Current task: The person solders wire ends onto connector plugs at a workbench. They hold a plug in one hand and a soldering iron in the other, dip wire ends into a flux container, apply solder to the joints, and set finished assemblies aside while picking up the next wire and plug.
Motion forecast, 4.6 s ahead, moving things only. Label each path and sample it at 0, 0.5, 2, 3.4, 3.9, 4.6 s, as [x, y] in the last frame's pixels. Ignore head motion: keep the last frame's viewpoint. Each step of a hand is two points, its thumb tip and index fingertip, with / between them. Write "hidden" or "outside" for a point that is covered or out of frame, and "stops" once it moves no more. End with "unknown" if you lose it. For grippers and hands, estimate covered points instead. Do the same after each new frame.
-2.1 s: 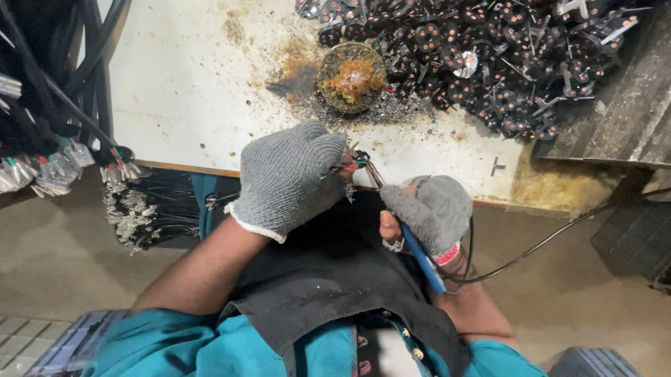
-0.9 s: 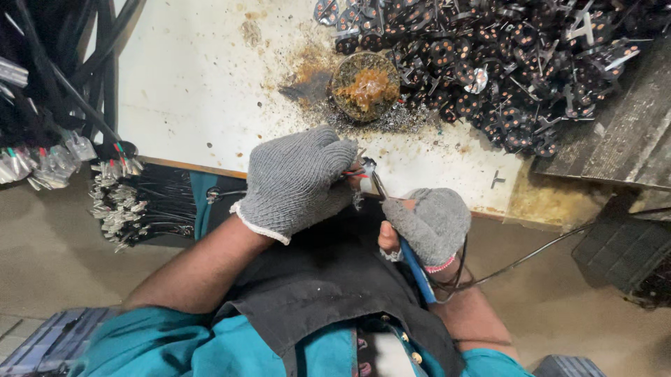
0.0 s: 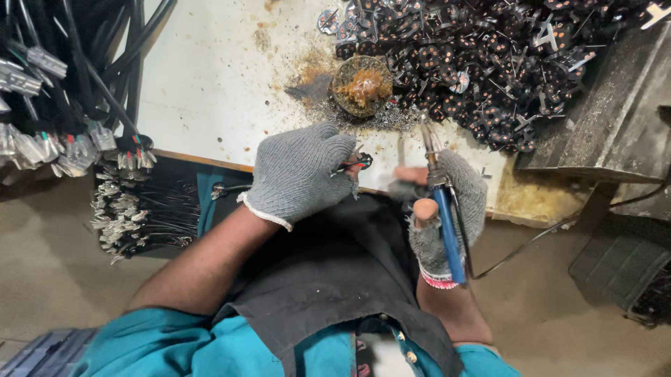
blue-handled soldering iron: [439, 194] [416, 170] [436, 218] [431, 184] [427, 206] [407, 193]
black cable with red and green wires: [346, 167] [349, 168] [344, 199] [309, 97] [331, 206] [335, 172]
round black connector plug: [364, 160] [360, 153] [353, 148] [313, 35] [379, 180] [356, 170]
left hand: [357, 169]/[342, 158] [358, 177]/[343, 159] [364, 213]/[360, 201] [333, 101]/[319, 99] [353, 231]/[346, 222] [343, 180]/[334, 168]
right hand: [414, 205]/[435, 162] [357, 174]/[379, 159] [376, 210]/[385, 204] [388, 160]/[394, 160] [367, 185]/[384, 163] [360, 182]/[374, 155]

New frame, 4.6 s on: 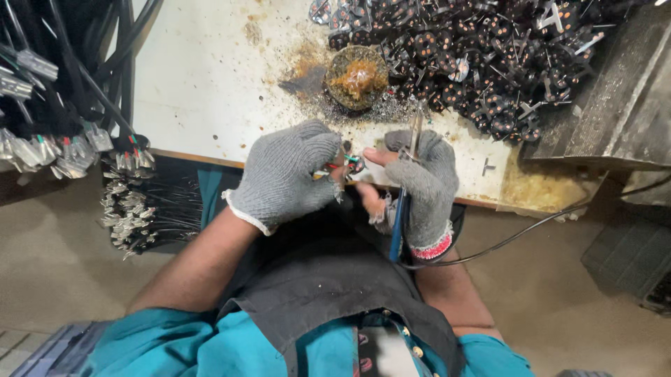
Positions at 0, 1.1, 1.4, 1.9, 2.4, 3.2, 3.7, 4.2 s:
blue-handled soldering iron: [406, 186] [400, 195] [404, 224] [393, 232] [393, 230] [394, 233] [402, 229] [507, 135]
black cable with red and green wires: [333, 167] [338, 166] [341, 166] [347, 166] stops
left hand: [341, 174]/[332, 162] [348, 168]/[334, 162] [348, 167]/[336, 162] [349, 177]/[341, 161] [351, 168]/[343, 158] [349, 174]/[343, 158] [349, 168]/[342, 162] [352, 166]/[342, 161]
right hand: [358, 176]/[371, 148] [361, 196]/[376, 162] [379, 209]/[382, 194] [368, 204]/[376, 222] [373, 208]/[377, 211] [376, 221]/[374, 211] [377, 212]/[384, 196] [453, 116]/[504, 109]

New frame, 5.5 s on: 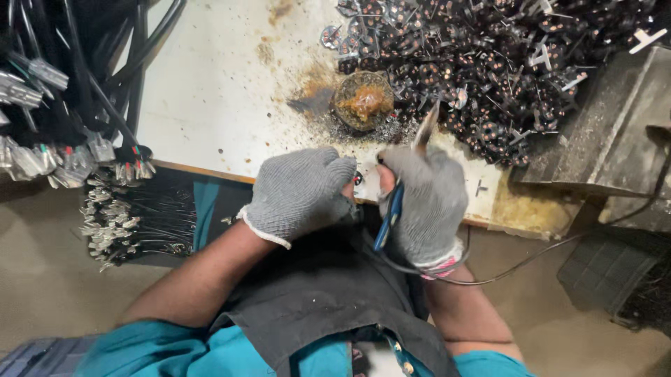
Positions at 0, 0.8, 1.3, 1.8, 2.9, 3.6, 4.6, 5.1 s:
blue-handled soldering iron: [403, 180] [401, 204] [409, 206] [428, 199] [410, 188] [404, 190] [441, 240] [424, 264]
black cable with red and green wires: [349, 181] [348, 178] [348, 172] [296, 188] hidden outside hidden hidden
round black connector plug: [356, 178] [357, 175] [364, 176] [325, 199] hidden hidden hidden hidden
round black connector plug: [382, 158] [375, 162] [381, 161] [381, 163] [379, 161] [367, 162] [370, 152] [370, 152]
black cable with red and green wires: hidden hidden hidden hidden hidden [73, 20] [322, 254] [343, 250]
left hand: [348, 184]/[340, 178] [348, 184]/[339, 177] [351, 185]/[344, 177] [293, 201]/[298, 182] unknown
right hand: [379, 165]/[389, 155] [371, 175]/[382, 173] [380, 173]/[374, 179] [373, 192]/[386, 171] [393, 168]/[403, 158] [362, 172]/[378, 155] [379, 241]/[386, 226] [371, 245]/[372, 242]

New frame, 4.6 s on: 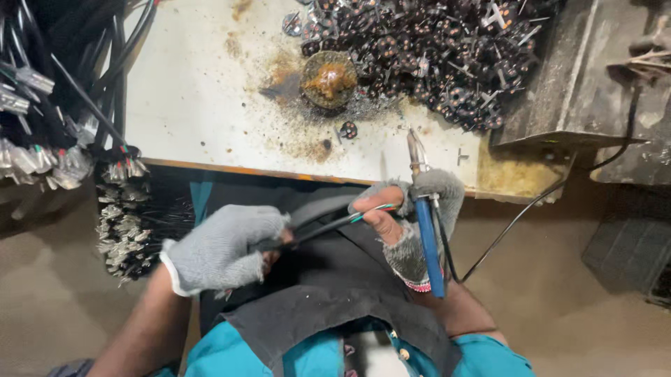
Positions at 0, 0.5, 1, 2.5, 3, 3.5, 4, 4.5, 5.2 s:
blue-handled soldering iron: [424, 207] [405, 230] [413, 219] [409, 208] [402, 153] [380, 156] [404, 183] [384, 205] [382, 214]
round black connector plug: [348, 130] [348, 130] [348, 130] [348, 130] [348, 130] [344, 137] [334, 154] stops
black cable with red and green wires: [309, 234] [328, 227] [329, 216] [318, 208] [278, 107] [284, 102] [318, 160] [322, 158] [326, 160]
left hand: [270, 260]/[284, 237] [330, 234]/[327, 215] [329, 225]/[323, 215] [340, 218]/[328, 203] [306, 107]/[292, 108] [311, 103]/[296, 100] [325, 165]/[320, 157] [328, 163]/[318, 156] [331, 165]/[320, 156]
right hand: [363, 215]/[368, 200] [351, 217]/[353, 214] [352, 215]/[361, 212] [355, 210]/[360, 206] [360, 141]/[375, 131] [349, 151]/[351, 128] [367, 201]/[371, 175] [359, 197]/[368, 178] [362, 198]/[363, 186]

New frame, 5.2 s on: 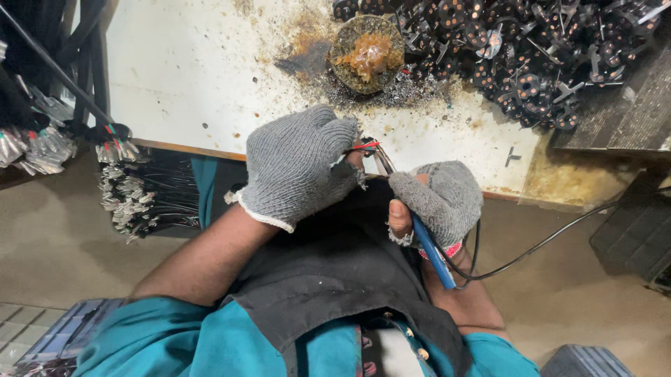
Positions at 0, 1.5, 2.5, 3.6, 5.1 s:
blue-handled soldering iron: [413, 218] [406, 220] [458, 177] [448, 165] [464, 160]
round black connector plug: [368, 146] [370, 144] [370, 143] [372, 155] [321, 16]
black cable with red and green wires: [352, 149] [357, 148] [357, 145] [364, 168] [316, 76]
left hand: [358, 155]/[346, 145] [362, 158]/[350, 141] [361, 153]/[349, 140] [357, 175]/[352, 161] [341, 76]/[325, 72]
right hand: [391, 198]/[393, 182] [385, 205]/[389, 193] [425, 189]/[453, 134] [384, 169]/[432, 148] [402, 137]/[426, 139]

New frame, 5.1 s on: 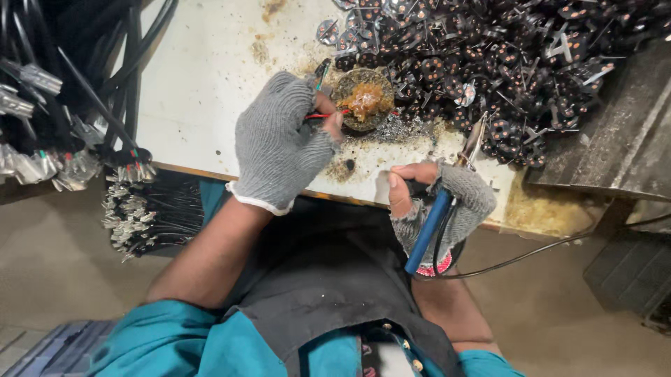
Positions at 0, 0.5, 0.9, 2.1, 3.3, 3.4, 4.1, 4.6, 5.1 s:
blue-handled soldering iron: [446, 193] [439, 194] [429, 195] [392, 195] [400, 244] [397, 242] [389, 241] stops
round black connector plug: [323, 69] [321, 66] hidden [350, 172] [354, 170] stops
black cable with red and green wires: [317, 116] [313, 114] [319, 171] [337, 182] [341, 178] [341, 177] [240, 210] stops
left hand: [339, 117]/[325, 114] [339, 116]/[323, 111] [338, 175]/[325, 171] [341, 189]/[335, 180] [349, 177]/[341, 173] [350, 177]/[341, 173] [353, 177]/[345, 171] [352, 185]/[348, 170] [353, 179]/[346, 170]
right hand: [391, 170]/[412, 173] [384, 174]/[402, 179] [380, 179]/[392, 170] [345, 191]/[362, 169] [373, 228]/[382, 207] [376, 224]/[382, 207] [373, 225]/[371, 211] [371, 232]/[369, 217] [373, 232]/[374, 213]

